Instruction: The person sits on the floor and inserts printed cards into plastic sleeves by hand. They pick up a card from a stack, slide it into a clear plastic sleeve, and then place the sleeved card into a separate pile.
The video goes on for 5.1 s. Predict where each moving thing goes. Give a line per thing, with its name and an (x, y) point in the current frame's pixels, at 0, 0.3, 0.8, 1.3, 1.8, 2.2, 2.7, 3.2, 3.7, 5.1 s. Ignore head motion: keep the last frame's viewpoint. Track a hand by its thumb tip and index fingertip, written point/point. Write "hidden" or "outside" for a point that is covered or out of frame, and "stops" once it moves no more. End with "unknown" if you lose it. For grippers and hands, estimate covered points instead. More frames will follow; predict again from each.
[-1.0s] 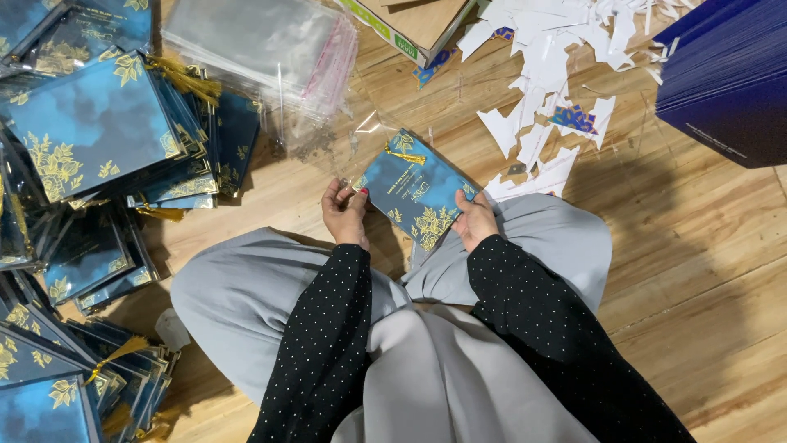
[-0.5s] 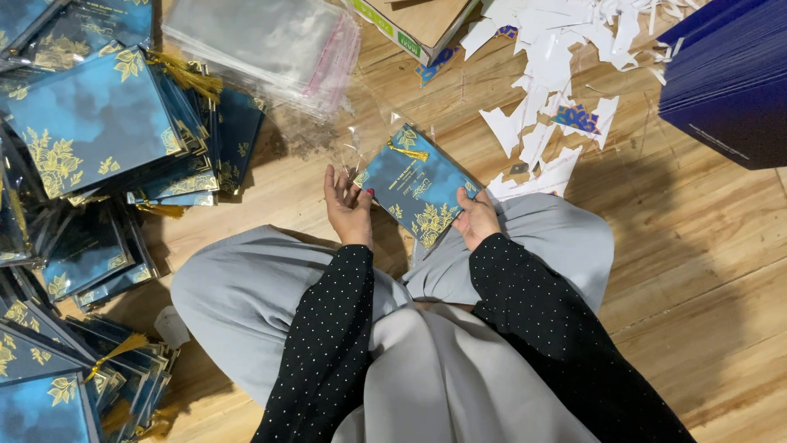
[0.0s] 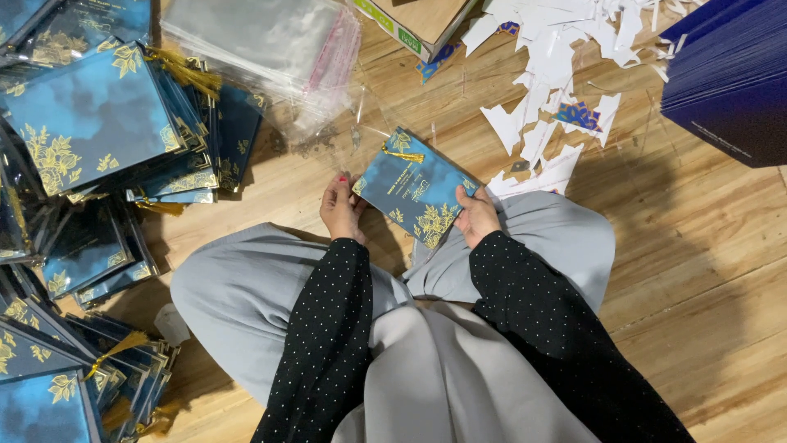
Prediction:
blue card with gold floral print and tassel: (416, 187) (417, 188) (415, 188) (414, 186) (415, 185) (415, 184) (414, 190) (417, 194) stops
clear plastic sleeve: (322, 130) (310, 131) (307, 133) (310, 133) (310, 131) (307, 130) (306, 136) (302, 136) (295, 139) (312, 143)
left hand: (341, 177)/(340, 174) (336, 181)/(339, 183) (332, 183)/(335, 186) (340, 182)/(345, 183) (354, 183)/(349, 177) (362, 186)/(347, 178) (364, 187)/(350, 180) (342, 183)/(342, 183) (364, 190)/(339, 163) (351, 190)/(352, 188)

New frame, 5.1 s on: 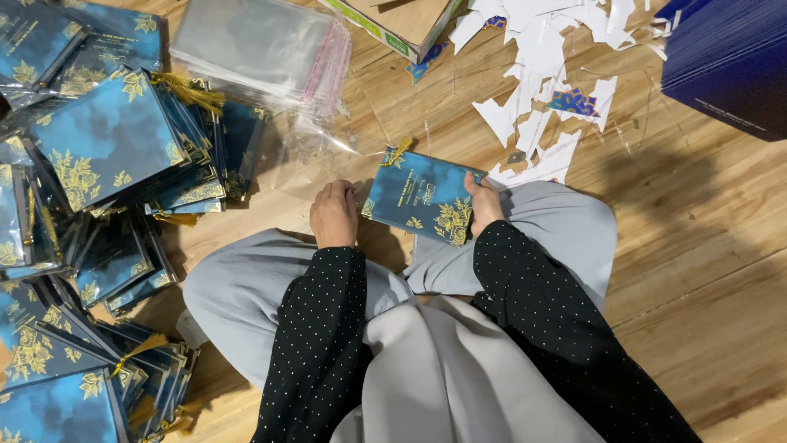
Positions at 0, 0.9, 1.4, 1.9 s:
left hand: (351, 192)/(352, 191) (349, 193)/(346, 191) (344, 196)/(344, 187) (335, 193)/(338, 182)
right hand: (464, 166)/(472, 171) (458, 174)/(460, 173) (455, 179)/(458, 180) (451, 185)/(455, 182)

